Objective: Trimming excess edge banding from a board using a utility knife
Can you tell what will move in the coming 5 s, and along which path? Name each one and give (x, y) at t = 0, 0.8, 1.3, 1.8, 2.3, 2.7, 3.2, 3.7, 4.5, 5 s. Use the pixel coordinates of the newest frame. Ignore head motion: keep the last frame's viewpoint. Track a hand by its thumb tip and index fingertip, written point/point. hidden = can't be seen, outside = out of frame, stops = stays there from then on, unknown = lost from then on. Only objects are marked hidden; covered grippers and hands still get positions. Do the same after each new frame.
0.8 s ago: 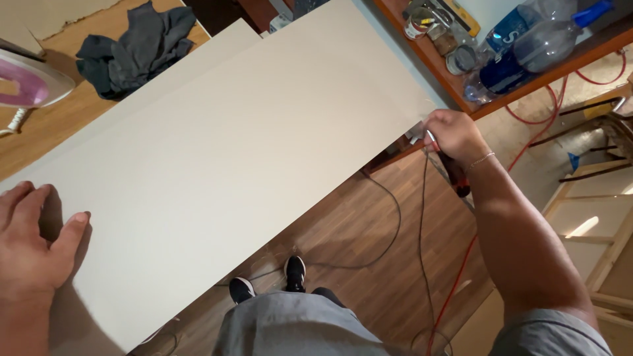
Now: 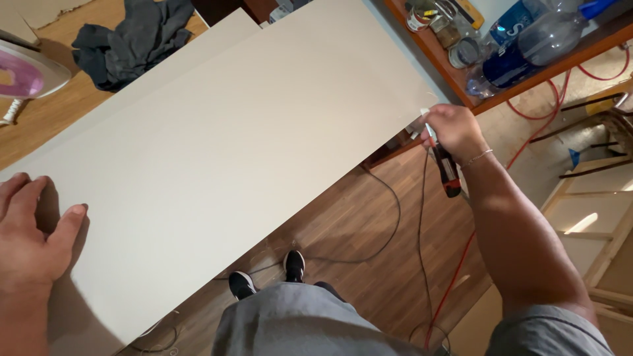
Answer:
red and black utility knife: (443, 161) (433, 168) (432, 173) (459, 151) (459, 153) (458, 153) (458, 151) (437, 166) (419, 180) (399, 193)
right hand: (429, 119)/(418, 125) (415, 126)/(407, 131) (413, 128)/(404, 136) (441, 108)/(433, 117) (443, 109)/(433, 117) (439, 108)/(431, 117) (442, 107)/(433, 114) (419, 125)/(411, 132) (404, 136)/(397, 143) (390, 154)/(379, 158)

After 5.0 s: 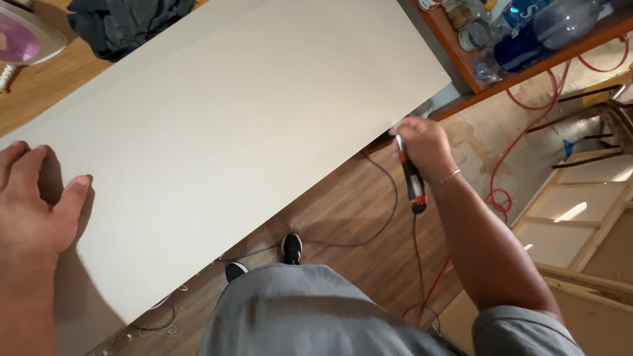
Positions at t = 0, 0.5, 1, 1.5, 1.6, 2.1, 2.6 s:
red and black utility knife: (409, 172) (421, 166) (414, 170) (409, 173) (401, 180) (396, 185) (395, 187)
right hand: (402, 132)/(391, 136) (408, 123)/(399, 130) (404, 129)/(394, 136) (401, 135)/(389, 140) (393, 141)/(379, 149) (382, 144)/(379, 152) (388, 147)/(374, 157)

